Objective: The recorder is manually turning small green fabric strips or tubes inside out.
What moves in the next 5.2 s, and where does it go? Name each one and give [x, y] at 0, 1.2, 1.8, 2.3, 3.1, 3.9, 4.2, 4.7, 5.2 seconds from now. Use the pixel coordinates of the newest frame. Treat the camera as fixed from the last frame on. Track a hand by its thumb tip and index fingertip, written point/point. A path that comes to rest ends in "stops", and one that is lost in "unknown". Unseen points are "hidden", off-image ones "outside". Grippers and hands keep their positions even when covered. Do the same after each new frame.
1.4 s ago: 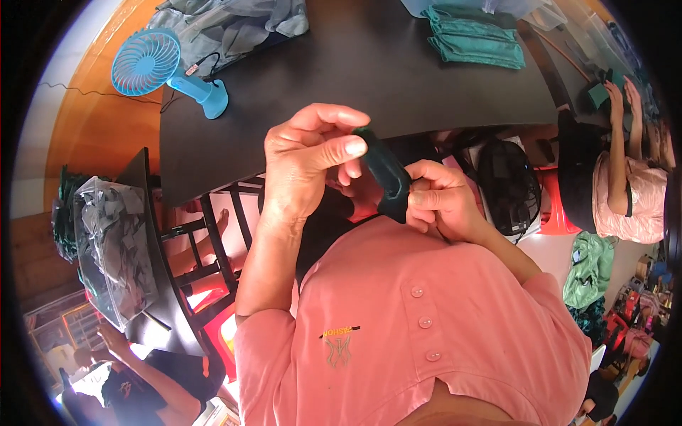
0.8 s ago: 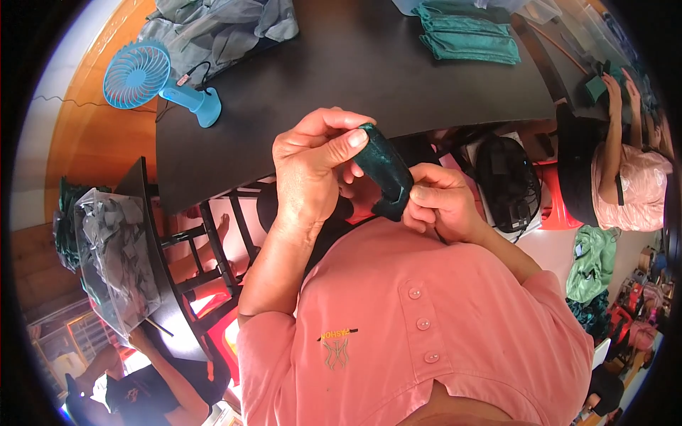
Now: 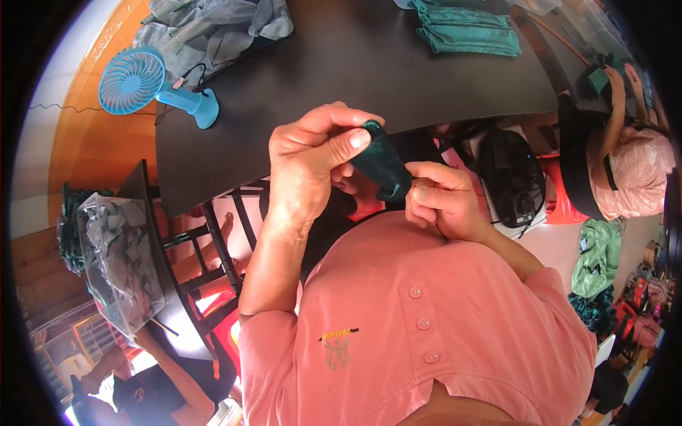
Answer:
green velvet fabric strip: [384, 165] [391, 161] [398, 170] [406, 175] [400, 162] [410, 162] [413, 166] [419, 164] [416, 144]
left hand: [366, 130]/[372, 118] [378, 118]/[387, 115] [373, 131]/[392, 131] [371, 137]/[379, 137] [385, 116]/[387, 110] [409, 113]/[409, 102] [416, 112]/[415, 107] [418, 121]/[417, 104] [388, 106]/[385, 97]
right hand: [418, 189]/[395, 170] [421, 184]/[400, 172] [422, 187]/[398, 179] [432, 184]/[407, 178] [426, 181]/[408, 174] [432, 181]/[413, 172] [433, 179]/[415, 166] [439, 174]/[422, 170] [445, 172]/[428, 170]

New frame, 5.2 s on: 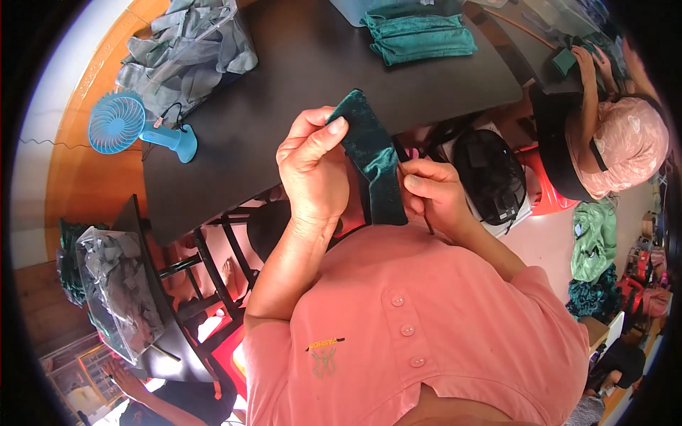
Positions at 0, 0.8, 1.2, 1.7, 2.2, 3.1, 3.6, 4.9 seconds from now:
green velvet fabric strip: [374, 157] [424, 182] [461, 114] [428, 42] [417, 43] [407, 56] [403, 47] [426, 42]
thin wooden stick: [426, 220] [425, 119] [525, 66] [480, 22] [456, 39] [408, 23] [407, 25] [411, 22]
left hand: [340, 124]/[336, 117] [402, 151]/[404, 143] [420, 141]/[420, 136] [383, 40]/[366, 35] [377, 55]/[359, 48] [390, 59]/[392, 29] [395, 60]/[389, 35] [246, 155]/[231, 146]
right hand: [409, 179]/[393, 180] [424, 147]/[423, 142] [497, 75]/[491, 67] [462, 29]/[462, 27] [455, 43]/[453, 38] [399, 28]/[396, 26] [403, 31]/[400, 24] [202, 63]/[188, 67]

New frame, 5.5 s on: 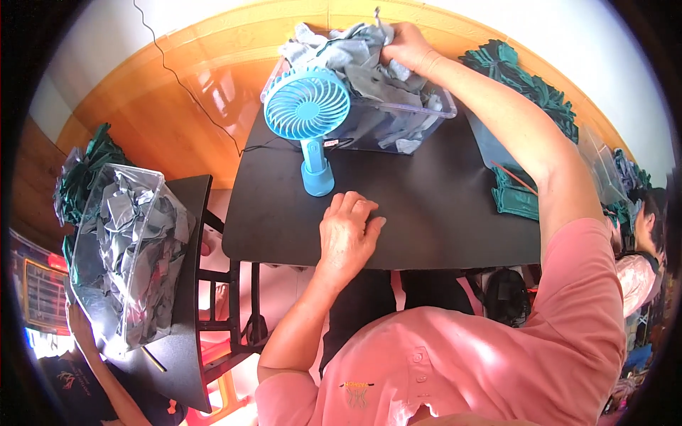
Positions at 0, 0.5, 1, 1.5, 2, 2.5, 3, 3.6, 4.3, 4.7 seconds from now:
bunch of grey fabric strips: [352, 53] [451, 111] [394, 167] [399, 192] [393, 187] [388, 192] [385, 185] [381, 193] stops
grey fabric tube with green inside: hidden hidden hidden hidden hidden hidden [474, 205] [490, 239] [462, 264] [449, 289]
left hand: [378, 221]/[373, 209] [377, 216]/[373, 204] [438, 256]/[444, 239] [386, 228]/[391, 225] [366, 245]/[378, 234] [346, 234]/[346, 229] [382, 226]/[393, 214] [475, 249]/[476, 257] [457, 272]/[455, 275] [452, 279]/[445, 282]
right hand: [379, 57]/[378, 46] [488, 112]/[489, 99] [421, 154]/[427, 134] [407, 204]/[418, 162] [400, 231]/[399, 191] [411, 207]/[415, 186] [470, 196]/[467, 194] [488, 275]/[490, 273] [535, 397]/[522, 395] [459, 294]/[454, 286]

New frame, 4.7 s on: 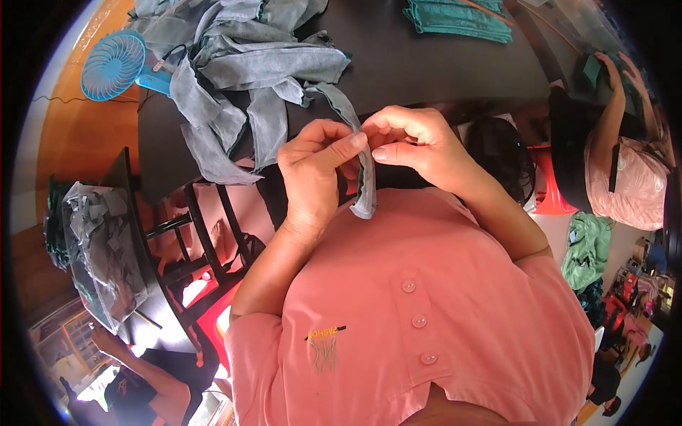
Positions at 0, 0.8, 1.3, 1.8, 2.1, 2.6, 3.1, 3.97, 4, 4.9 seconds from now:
grey fabric tube with green inside: [360, 149] [355, 147] [358, 146] [373, 143] [386, 128] [374, 124] [396, 117] [398, 128] [395, 129] [383, 112]
left hand: [360, 134]/[354, 141] [348, 158]/[347, 160] [351, 156]/[350, 156] [368, 156]/[361, 150] [375, 139]/[373, 126] [360, 133]/[365, 130] [378, 125]/[381, 113] [382, 125]/[401, 107] [381, 127]/[401, 110] [377, 112]/[385, 96]
right hand: [375, 152]/[367, 143] [363, 155]/[360, 157] [372, 150]/[369, 154] [389, 147]/[389, 150] [392, 142]/[386, 142] [384, 142]/[384, 139] [404, 140]/[402, 144] [409, 135]/[413, 135] [407, 137]/[411, 138] [392, 122]/[405, 121]

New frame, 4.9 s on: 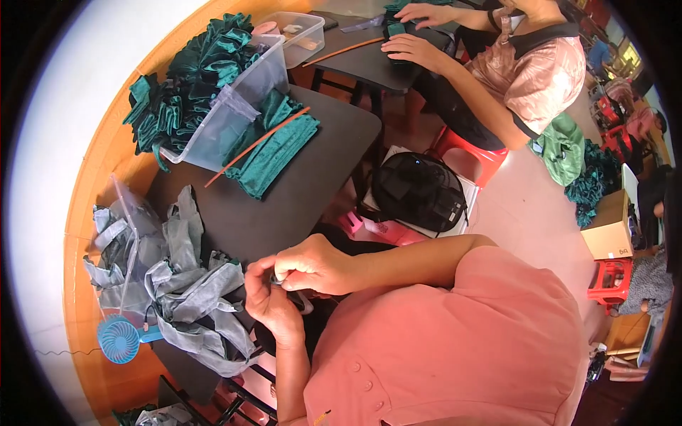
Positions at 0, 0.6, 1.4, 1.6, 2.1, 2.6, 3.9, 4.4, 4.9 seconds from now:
grey fabric tube with green inside: [278, 280] [275, 270] [288, 279] [287, 281] [291, 288] [285, 287] [268, 276] [286, 271] [296, 287]
left hand: [280, 277]/[273, 266] [274, 276]/[276, 258] [289, 278]/[289, 263] [287, 279]/[287, 267] [293, 284]/[291, 271] [289, 288]/[286, 275] [268, 277]/[266, 265] [295, 278]/[285, 272] [293, 297]/[306, 292]
right hand: [286, 285]/[291, 278] [287, 284]/[286, 280] [290, 270]/[295, 264] [297, 275]/[304, 270] [299, 286]/[301, 280] [296, 295]/[296, 286] [286, 286]/[275, 272] [287, 255]/[282, 251] [267, 277]/[282, 275]

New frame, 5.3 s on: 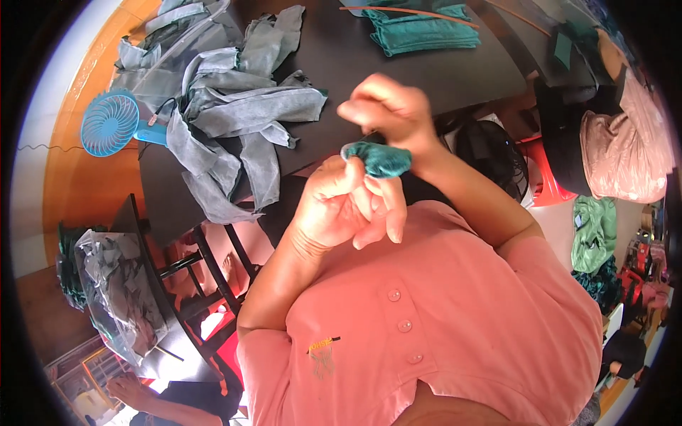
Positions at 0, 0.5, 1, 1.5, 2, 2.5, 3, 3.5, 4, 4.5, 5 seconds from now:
grey fabric tube with green inside: [375, 159] [361, 136] [361, 145] [346, 141] [352, 149] [349, 147] [355, 152] [356, 153] [362, 154] [376, 166] [419, 165]
left hand: [346, 151]/[389, 207] [329, 138]/[368, 205] [344, 149]/[392, 193] [325, 138]/[368, 175] [374, 159]/[384, 169] [359, 154]/[374, 167] [367, 160]/[380, 172] unknown
right hand: [347, 112]/[353, 113] [395, 136]/[401, 120] [413, 137]/[411, 136] [436, 181]/[445, 170] [400, 155]/[404, 155] [410, 168]/[412, 162] [408, 157]/[409, 156] [412, 156]/[411, 156] [411, 166]/[415, 163] [396, 167]/[399, 187] [431, 188]/[449, 183]

